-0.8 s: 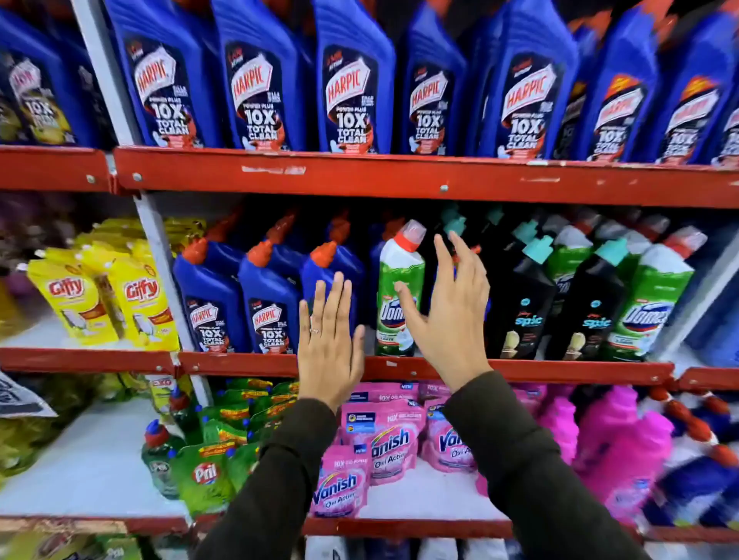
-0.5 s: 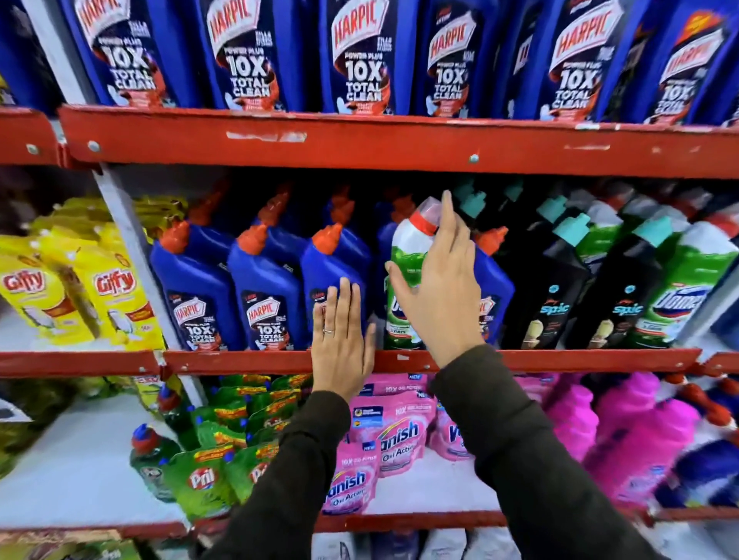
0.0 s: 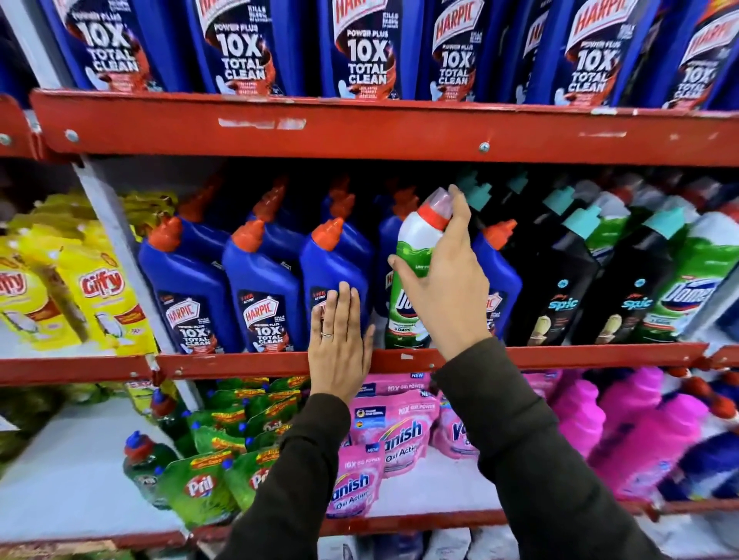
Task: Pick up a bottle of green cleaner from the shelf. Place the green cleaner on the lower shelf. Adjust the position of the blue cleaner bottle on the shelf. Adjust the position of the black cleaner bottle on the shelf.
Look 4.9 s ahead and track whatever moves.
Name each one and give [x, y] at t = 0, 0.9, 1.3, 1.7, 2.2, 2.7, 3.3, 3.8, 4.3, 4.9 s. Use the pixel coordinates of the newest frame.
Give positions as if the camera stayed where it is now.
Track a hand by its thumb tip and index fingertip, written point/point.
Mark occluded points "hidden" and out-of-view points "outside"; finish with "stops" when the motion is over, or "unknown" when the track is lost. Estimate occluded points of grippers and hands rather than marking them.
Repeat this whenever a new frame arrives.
green Domex cleaner bottle: [415, 272] [421, 451] [421, 455] stops
blue Harpic cleaner bottle: [497, 286] [497, 286] [497, 286] [497, 286] [458, 284] [403, 286] [415, 292] stops
black Spic cleaner bottle: [629, 283] [629, 283] [629, 283] [629, 283] [629, 283] [629, 283] [641, 266] [645, 264] [513, 264] [479, 283]
right hand: [395, 256]/[457, 188] [402, 452]/[443, 401] [398, 455]/[442, 414] [482, 278]/[553, 245] [434, 268]/[470, 268] [379, 269]/[423, 262] [631, 233]/[689, 233] [637, 234]/[698, 226] [509, 222]/[565, 211] [462, 258]/[523, 238]

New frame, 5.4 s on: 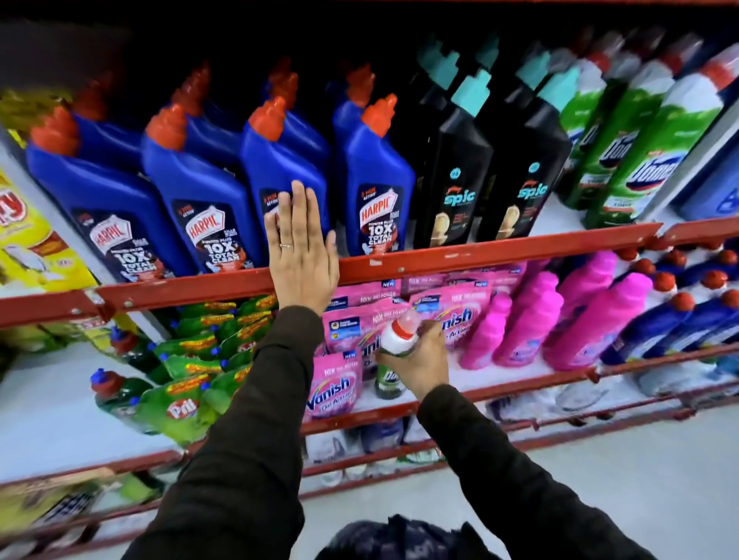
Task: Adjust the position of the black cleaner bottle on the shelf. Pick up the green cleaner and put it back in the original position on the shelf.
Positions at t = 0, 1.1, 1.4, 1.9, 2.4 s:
green Domex cleaner bottle: [395, 356] [644, 141] [607, 154] [598, 155] [596, 156]
right hand: [369, 358]/[414, 333] [620, 120]/[697, 96] [586, 137]/[652, 124] [591, 132]/[653, 100] [583, 196]/[620, 158]

